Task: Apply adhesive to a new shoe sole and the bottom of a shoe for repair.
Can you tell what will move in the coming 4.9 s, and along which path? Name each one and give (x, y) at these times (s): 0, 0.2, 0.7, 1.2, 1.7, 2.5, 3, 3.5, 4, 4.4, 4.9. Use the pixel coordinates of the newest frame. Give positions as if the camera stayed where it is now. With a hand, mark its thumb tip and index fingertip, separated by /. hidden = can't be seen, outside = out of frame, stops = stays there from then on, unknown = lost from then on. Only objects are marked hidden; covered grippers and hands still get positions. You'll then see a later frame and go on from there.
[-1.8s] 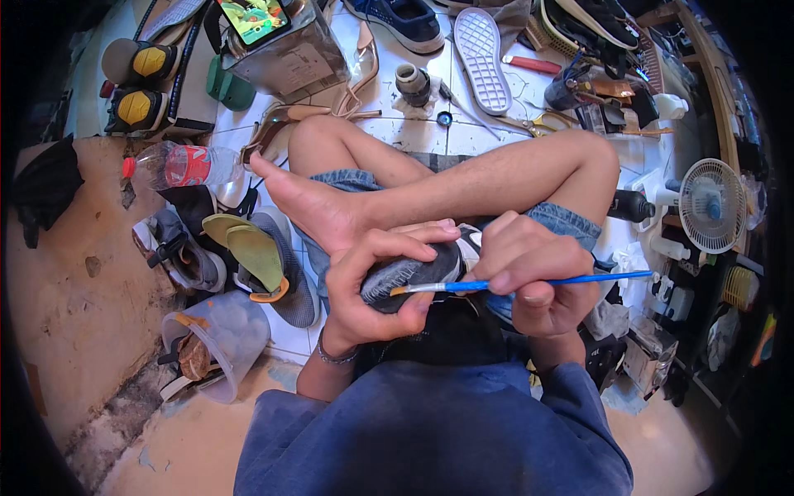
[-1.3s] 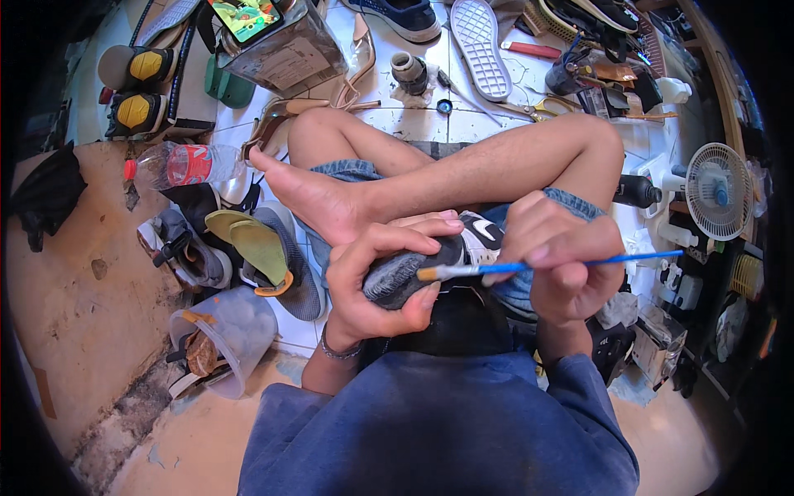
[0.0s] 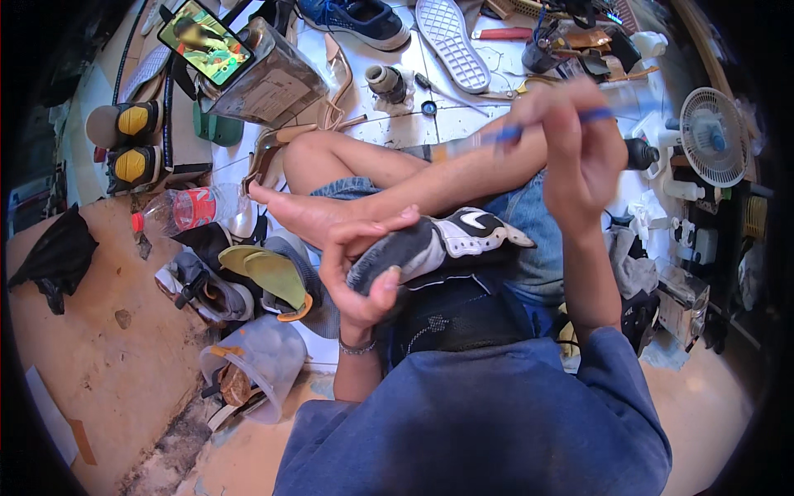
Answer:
black and white sneaker: (439, 243) (423, 239) (411, 230) (472, 207) (475, 211) (482, 218) (483, 217) (476, 209) (446, 200) (442, 199) (460, 210)
blue paintbrush: (536, 126) (428, 43) (436, 11) (559, 223) (572, 223) (574, 258) (569, 257) (512, 55) (380, 43) (390, 28) (524, 216)
left hand: (394, 272)/(378, 231) (370, 254)/(358, 224) (378, 240)/(359, 216) (453, 264)/(427, 215) (456, 267)/(433, 217) (460, 278)/(443, 231) (457, 276)/(436, 229) (441, 267)/(423, 224) (420, 261)/(405, 225) (415, 255)/(399, 217) (435, 265)/(412, 226)
right hand: (535, 104)/(512, 113) (420, 34)/(421, 47) (422, 7)/(412, 18) (589, 247)/(568, 205) (560, 245)/(545, 220) (522, 260)/(525, 248) (528, 243)/(522, 233) (493, 47)/(483, 61) (364, 49)/(376, 54) (387, 15)/(388, 26) (513, 229)/(502, 212)

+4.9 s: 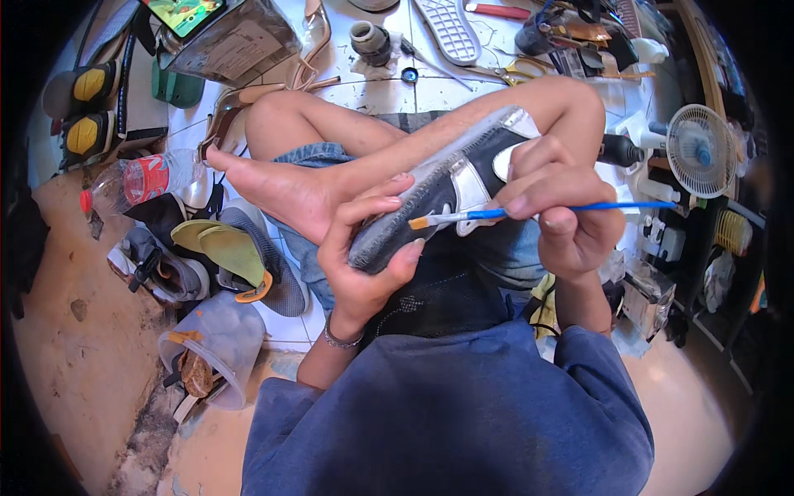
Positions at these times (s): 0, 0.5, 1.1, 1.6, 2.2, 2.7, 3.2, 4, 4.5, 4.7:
black and white sneaker: (450, 188) (465, 192) (463, 193) (460, 191) (434, 181) (441, 187) (447, 188) (456, 191) (454, 195) (462, 192)
blue paintbrush: (541, 211) (535, 247) (557, 182) (534, 90) outside (519, 195) (507, 203) (501, 277) (545, 203) (500, 290)
left hand: (418, 247)/(395, 203) (431, 255)/(403, 211) (441, 260)/(413, 216) (433, 251)/(408, 209) (400, 233)/(378, 192) (408, 239)/(393, 192) unknown
right hand: (531, 225)/(514, 201) (516, 234)/(506, 223) (539, 188)/(526, 193) (534, 70)/(507, 86) outside (493, 197)/(492, 189) (482, 203)/(485, 193) (459, 274)/(473, 257) (492, 215)/(505, 202) (454, 295)/(460, 282)

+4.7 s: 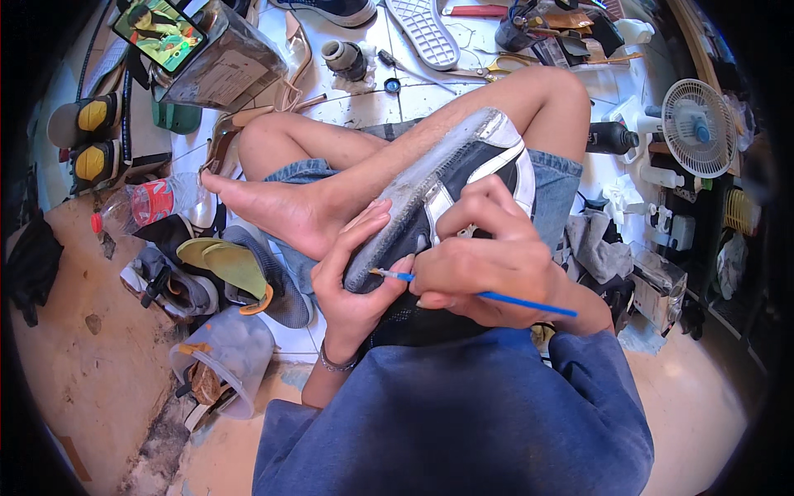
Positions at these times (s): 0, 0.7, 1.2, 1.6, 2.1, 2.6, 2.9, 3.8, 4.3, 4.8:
blue paintbrush: (471, 291) (442, 25) (329, 32) outside (497, 181) (492, 221) (505, 182) (527, 176) (503, 124) (344, 19)
left hand: (406, 262)/(385, 219) (396, 256)/(378, 218) (385, 260)/(374, 220) (389, 250)/(383, 200) (395, 252)/(388, 205) (400, 258)/(391, 211) (409, 263)/(398, 213) (416, 268)/(404, 215) (413, 269)/(402, 214) (415, 259)/(405, 217)
right hand: (424, 299)/(427, 285) (411, 30)/(424, 30) (311, 43)/(333, 39) outside (466, 187)/(470, 178) (442, 222)/(459, 206) (469, 186)/(483, 176) (494, 171)/(504, 163) (472, 129)/(484, 117) (329, 14)/(341, 24)

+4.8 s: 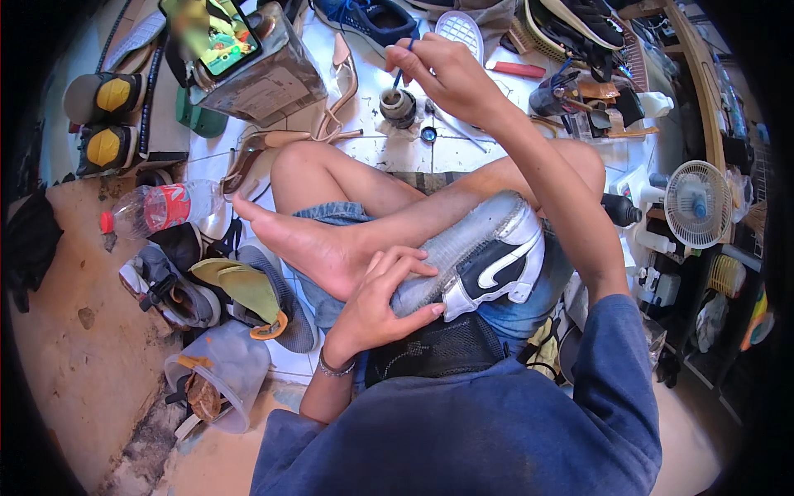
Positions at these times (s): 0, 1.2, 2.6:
black and white sneaker: (471, 258) (489, 286) (483, 277)
blue paintbrush: (402, 66) (561, 318) (583, 242)
left hand: (437, 312)/(432, 273) (475, 336)/(469, 282) (457, 330)/(450, 275)
right hand: (391, 58)/(396, 69) (525, 317)/(538, 306) (562, 246)/(567, 236)

